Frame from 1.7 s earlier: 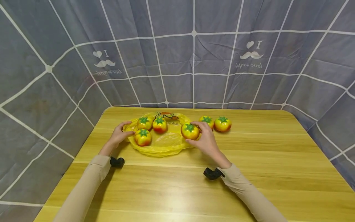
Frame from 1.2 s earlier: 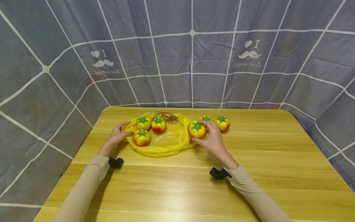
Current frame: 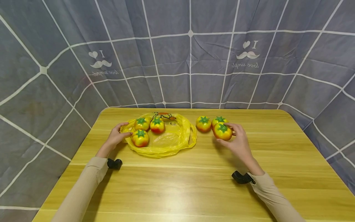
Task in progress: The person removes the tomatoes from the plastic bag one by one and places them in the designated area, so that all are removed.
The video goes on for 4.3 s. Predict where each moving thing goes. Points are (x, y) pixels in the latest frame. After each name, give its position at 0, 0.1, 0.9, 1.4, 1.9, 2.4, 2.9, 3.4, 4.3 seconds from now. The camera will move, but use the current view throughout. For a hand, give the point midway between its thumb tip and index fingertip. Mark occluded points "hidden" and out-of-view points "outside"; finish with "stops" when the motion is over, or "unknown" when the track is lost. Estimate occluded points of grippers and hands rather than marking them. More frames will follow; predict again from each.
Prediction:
yellow-red tomato: (222, 131) (225, 131) (246, 130) (245, 129) (241, 126) stops
right hand: (220, 132) (222, 132) (244, 132) (244, 130) (239, 127) (237, 126) (236, 126) (237, 125) (239, 124)

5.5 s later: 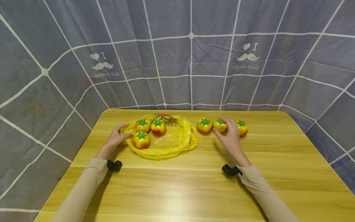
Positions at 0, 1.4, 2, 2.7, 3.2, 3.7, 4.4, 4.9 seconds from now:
right hand: (215, 124) (186, 125) (174, 126) (167, 125) (162, 125) (158, 126) stops

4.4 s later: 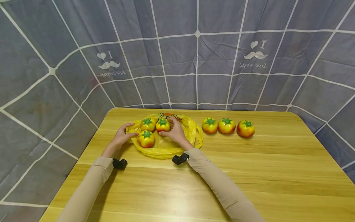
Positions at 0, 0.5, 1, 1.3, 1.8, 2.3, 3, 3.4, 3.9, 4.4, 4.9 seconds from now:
yellow-red tomato: (163, 126) (163, 126) (163, 126) (164, 126) (167, 127) (176, 126) (187, 128) (195, 130) (203, 130) (213, 132) (215, 139)
right hand: (162, 126) (161, 126) (161, 126) (162, 127) (165, 127) (173, 127) (184, 128) (192, 130) (201, 131) (211, 133) (213, 139)

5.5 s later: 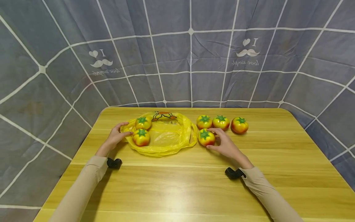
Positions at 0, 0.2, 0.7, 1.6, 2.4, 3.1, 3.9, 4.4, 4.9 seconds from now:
right hand: (205, 139) (205, 138) (207, 136) (209, 133) (195, 129) (173, 131) (155, 131) (145, 133) (140, 133)

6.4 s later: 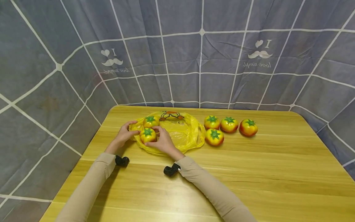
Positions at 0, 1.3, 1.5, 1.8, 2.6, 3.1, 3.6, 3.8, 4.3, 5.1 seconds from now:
yellow-red tomato: (148, 136) (152, 137) (153, 137) (156, 136) (168, 132) (180, 130) (193, 129) (196, 129) (207, 129) (227, 129)
right hand: (147, 136) (151, 138) (152, 138) (155, 137) (166, 133) (179, 131) (192, 130) (196, 130) (206, 131) (227, 131)

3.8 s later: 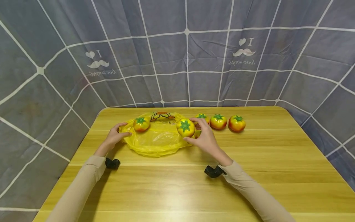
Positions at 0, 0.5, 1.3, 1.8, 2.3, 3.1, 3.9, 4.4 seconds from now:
yellow-red tomato: (185, 128) (196, 127) (215, 126) (223, 128) (224, 132) stops
right hand: (185, 129) (195, 129) (215, 128) (223, 130) (224, 134) (223, 135) (223, 135) (225, 132)

